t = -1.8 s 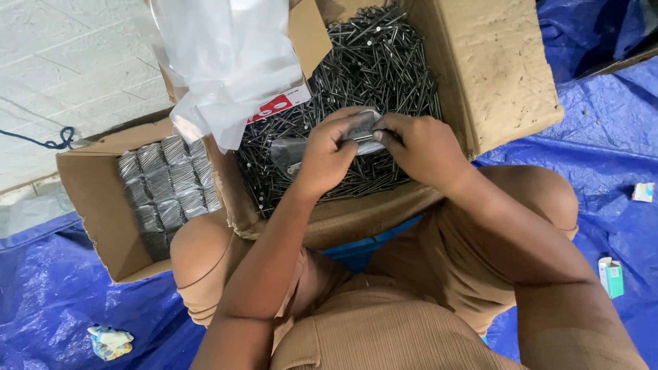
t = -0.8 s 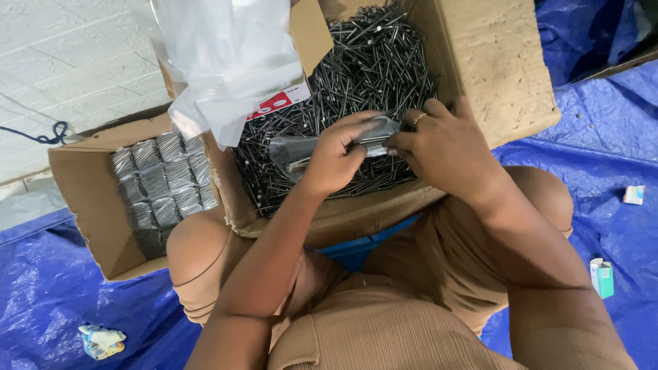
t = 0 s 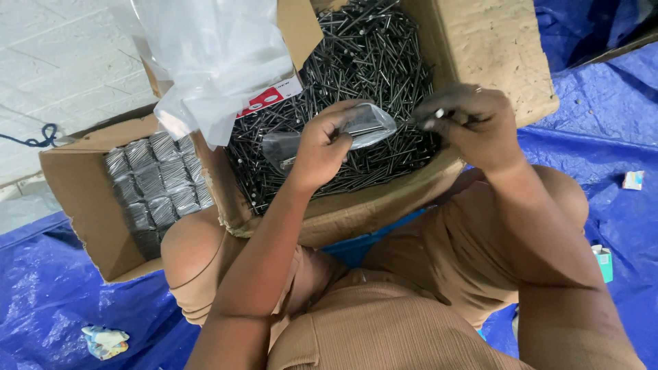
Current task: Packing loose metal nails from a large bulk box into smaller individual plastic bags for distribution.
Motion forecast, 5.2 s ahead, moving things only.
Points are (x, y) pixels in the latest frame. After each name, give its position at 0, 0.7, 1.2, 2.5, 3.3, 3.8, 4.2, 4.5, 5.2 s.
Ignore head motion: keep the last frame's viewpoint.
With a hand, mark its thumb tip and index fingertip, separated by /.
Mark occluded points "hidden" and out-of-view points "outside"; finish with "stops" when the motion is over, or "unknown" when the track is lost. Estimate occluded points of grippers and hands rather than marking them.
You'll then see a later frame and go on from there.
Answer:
metal nail: hidden hidden hidden hidden hidden hidden (414, 139) (385, 122) hidden
right hand: (422, 129)/(422, 113) (376, 134)/(372, 138) (409, 145)/(402, 144) (379, 131)/(381, 124) (389, 167)/(387, 162) (393, 166)/(390, 157) (433, 148)/(421, 137) (392, 121)/(399, 100) (386, 134)/(380, 129)

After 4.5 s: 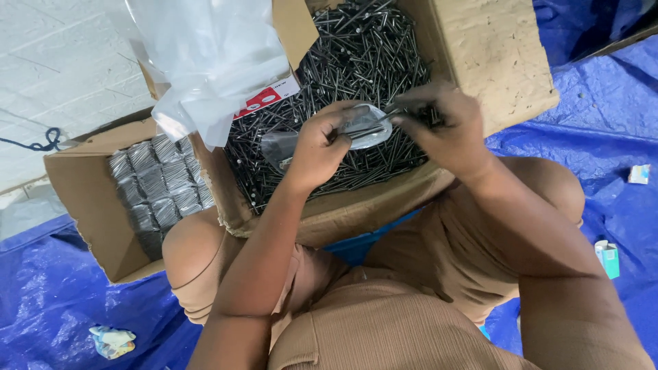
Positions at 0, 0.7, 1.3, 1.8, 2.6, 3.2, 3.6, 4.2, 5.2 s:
left hand: (342, 137)/(366, 106) (346, 140)/(365, 111) (344, 136)/(367, 103) (343, 138)/(366, 105) (346, 141)/(367, 109) (343, 140)/(367, 106) (344, 138)/(368, 104) (343, 140)/(367, 106) (353, 147)/(377, 122)
right hand: (390, 118)/(396, 97) (383, 131)/(377, 125) (399, 155)/(397, 159) (405, 155)/(401, 147) (371, 119)/(377, 130) (402, 163)/(393, 161) (410, 140)/(400, 146) (425, 123)/(419, 108) (389, 149)/(387, 142)

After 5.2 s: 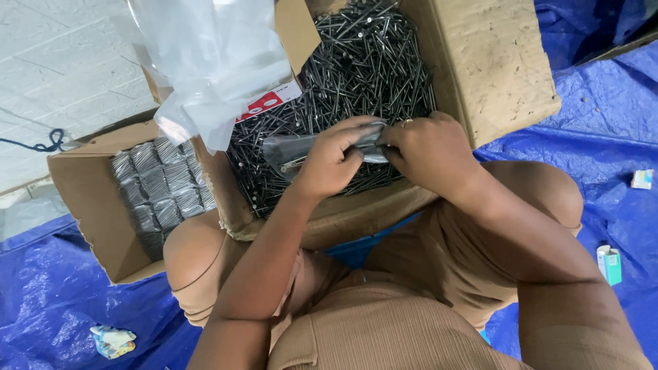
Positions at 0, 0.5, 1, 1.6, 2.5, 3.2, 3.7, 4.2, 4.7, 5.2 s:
clear plastic bag of nails: (370, 141) (363, 123) (364, 126) (366, 127) (364, 128) (362, 126) (364, 127) (356, 129) (363, 128) (364, 127)
left hand: (356, 149)/(380, 124) (339, 136)/(363, 105) (341, 138)/(365, 102) (344, 145)/(368, 115) (343, 141)/(367, 105) (341, 140)/(365, 104) (342, 145)/(364, 115) (346, 142)/(370, 110) stops
right hand: (392, 151)/(390, 144) (412, 134)/(403, 124) (418, 122)/(407, 119) (442, 104)/(465, 74) (409, 164)/(397, 163) (400, 155)/(393, 158) (401, 110)/(421, 81) (380, 133)/(372, 139) (411, 139)/(400, 141) (413, 148)/(402, 135)

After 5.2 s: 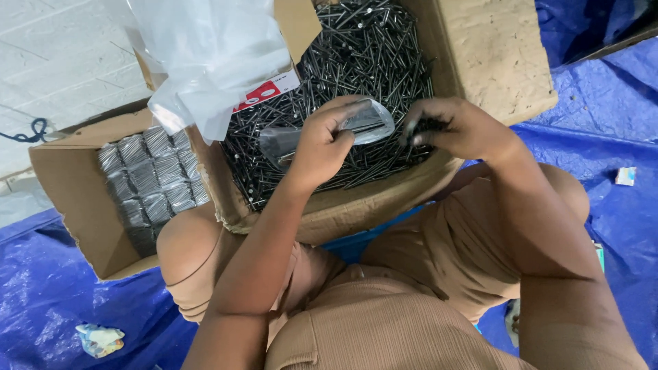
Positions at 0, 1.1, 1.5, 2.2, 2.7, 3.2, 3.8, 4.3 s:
clear plastic bag of nails: (366, 121) (363, 128) (367, 126) (360, 123) (362, 128) (364, 131) (372, 146) (344, 136)
left hand: (345, 134)/(371, 99) (341, 147)/(365, 112) (346, 142)/(369, 110) (340, 134)/(366, 101) (348, 137)/(365, 106) (354, 142)/(369, 108) (353, 155)/(372, 128) (318, 151)/(316, 115)
right hand: (413, 143)/(403, 130) (432, 61)/(422, 41) (441, 43)/(447, 37) (381, 126)/(376, 118) (377, 140)/(371, 119) (394, 131)/(379, 120) (371, 152)/(364, 139) (346, 141)/(343, 136)

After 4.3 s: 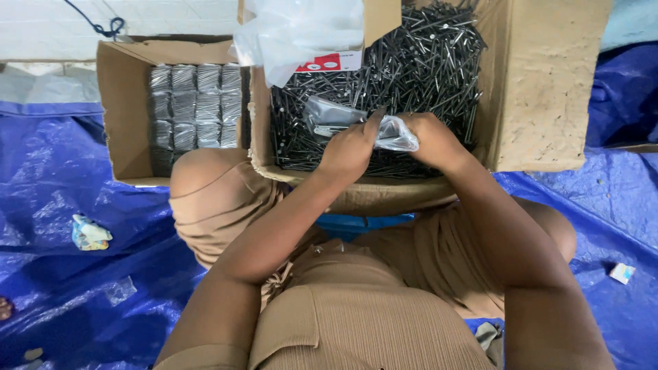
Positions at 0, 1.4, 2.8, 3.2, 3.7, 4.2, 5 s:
clear plastic bag of nails: (394, 135) (365, 164) (363, 156) (358, 157) (357, 159) (362, 162) (362, 172)
left hand: (364, 139)/(378, 107) (344, 165)/(350, 153) (343, 143)/(354, 139) (330, 150)/(337, 140) (341, 165)/(347, 136) (348, 159)/(345, 162) (348, 179)/(351, 185)
right hand: (394, 140)/(392, 134) (382, 158)/(372, 144) (378, 156)/(390, 153) (383, 157)/(390, 155) (380, 165)/(383, 159) (374, 167)/(372, 160) (384, 180)/(379, 181)

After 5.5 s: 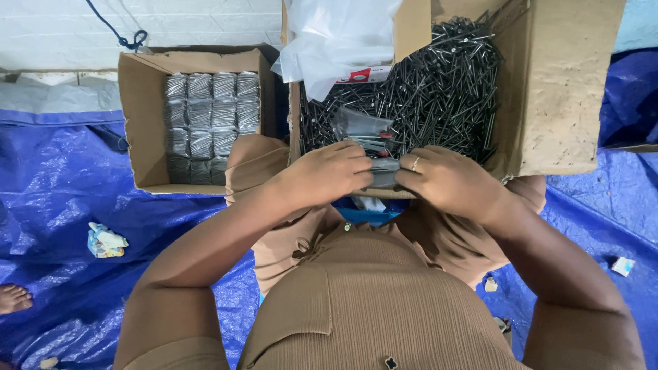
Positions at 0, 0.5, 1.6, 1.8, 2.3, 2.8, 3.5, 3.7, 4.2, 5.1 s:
clear plastic bag of nails: (383, 173) (387, 169) (373, 158) (377, 160) (383, 161) (376, 161) (377, 163) (379, 167) (374, 167) (378, 163)
left hand: (366, 171)/(364, 174) (362, 169)/(367, 170) (357, 148)/(362, 147) (356, 149)/(365, 155) (359, 157)/(358, 154) (349, 151)/(352, 156) (359, 173)/(364, 149) (355, 165)/(358, 154) (352, 166)/(358, 165) (359, 163)/(364, 160)
right hand: (404, 183)/(403, 177) (413, 175)/(405, 165) (397, 165)/(391, 155) (405, 160)/(395, 156) (394, 173)/(395, 158) (398, 161)/(400, 158) (403, 159)/(391, 163) (387, 178)/(383, 164) (393, 172)/(390, 163) (401, 168)/(392, 159)

